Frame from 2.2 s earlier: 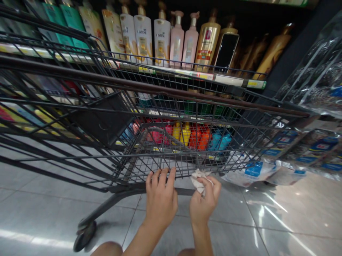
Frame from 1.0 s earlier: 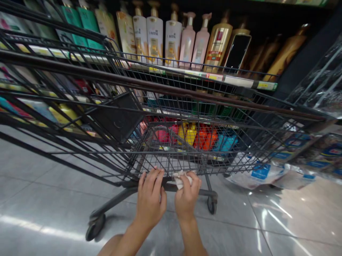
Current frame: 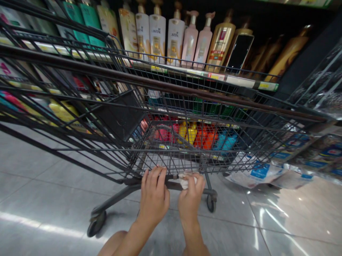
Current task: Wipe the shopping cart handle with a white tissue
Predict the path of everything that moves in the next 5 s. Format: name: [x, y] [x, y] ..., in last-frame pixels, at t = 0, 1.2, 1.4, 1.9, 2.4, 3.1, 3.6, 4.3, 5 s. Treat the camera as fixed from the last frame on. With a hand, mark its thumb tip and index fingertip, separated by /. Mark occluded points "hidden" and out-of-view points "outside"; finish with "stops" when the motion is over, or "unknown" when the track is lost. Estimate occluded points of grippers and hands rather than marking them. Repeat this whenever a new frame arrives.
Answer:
white tissue: [186, 181] [177, 187] [173, 184] [164, 179] [162, 185] [153, 179] [150, 177] [152, 183] [131, 161]
left hand: [162, 184]/[167, 169] [147, 192]/[159, 176] [138, 191]/[141, 174] [138, 185]/[142, 172] [136, 188]/[142, 173] [135, 189]/[143, 173] [135, 193]/[141, 172] [120, 192]/[126, 175] [111, 175]/[116, 169]
right hand: [190, 190]/[182, 179] [183, 199]/[174, 188] [179, 195]/[168, 186] [164, 192]/[158, 179] [167, 191]/[157, 187] [152, 186]/[145, 180] [150, 189]/[142, 183] [155, 195]/[145, 194] [132, 171]/[123, 163]

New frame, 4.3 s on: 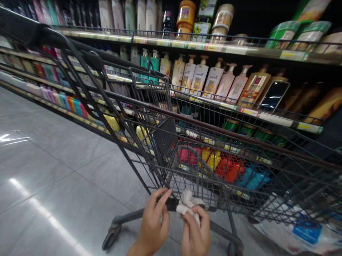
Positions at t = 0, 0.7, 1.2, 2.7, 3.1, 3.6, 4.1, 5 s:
white tissue: [188, 205] [176, 178] [170, 163] [213, 135] [224, 165] [195, 138] [201, 126] [143, 118]
left hand: [161, 206]/[170, 191] [161, 187]/[164, 182] [143, 174]/[145, 165] [154, 176]/[163, 168] [152, 174]/[159, 167] [139, 126]/[149, 101] [117, 119]/[131, 95] [114, 121]/[130, 99]
right hand: [190, 220]/[181, 215] [176, 188]/[170, 178] [171, 172]/[162, 166] [205, 137]/[205, 132] [223, 160]/[222, 161] [192, 141]/[189, 133] [197, 129]/[217, 100] [136, 148]/[124, 130]

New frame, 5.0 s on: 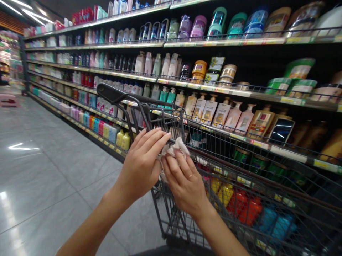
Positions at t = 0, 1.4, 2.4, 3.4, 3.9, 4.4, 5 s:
white tissue: [175, 151] [211, 176] [262, 176] [249, 215] [272, 180] [261, 211] [331, 233]
left hand: [156, 153]/[171, 137] [183, 188]/[197, 171] [209, 197]/[224, 179] [212, 199]/[227, 180] [228, 206]/[242, 188] [231, 207]/[249, 190] [237, 207]/[250, 190]
right hand: [169, 177]/[161, 161] [213, 195]/[204, 182] [259, 196]/[250, 182] [265, 237]/[248, 222] [273, 200]/[265, 174] [263, 224]/[248, 209] outside/[315, 232]

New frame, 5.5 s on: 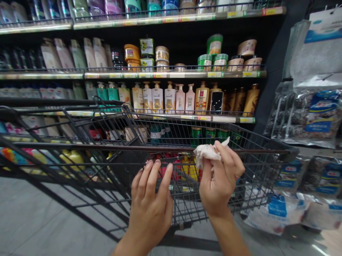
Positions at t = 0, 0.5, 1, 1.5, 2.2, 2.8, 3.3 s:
white tissue: [209, 152] [204, 173] [203, 194] [187, 186] [184, 177] [189, 192] [227, 186]
left hand: [167, 188]/[172, 167] [168, 189]/[173, 167] [168, 189]/[172, 168] [168, 191]/[173, 169] [167, 192]/[173, 169] [163, 189]/[172, 169] [164, 213]/[169, 196]
right hand: [206, 159]/[204, 151] [205, 180]/[198, 180] [214, 198]/[203, 207] [199, 191]/[187, 190] [179, 200]/[180, 179] [193, 213]/[182, 201] [239, 200]/[225, 190]

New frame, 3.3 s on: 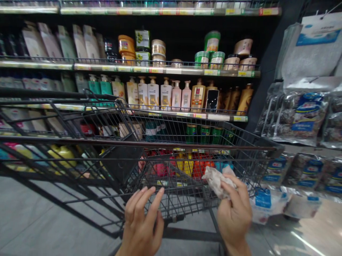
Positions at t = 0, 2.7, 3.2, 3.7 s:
white tissue: [218, 181] hidden hidden [180, 159]

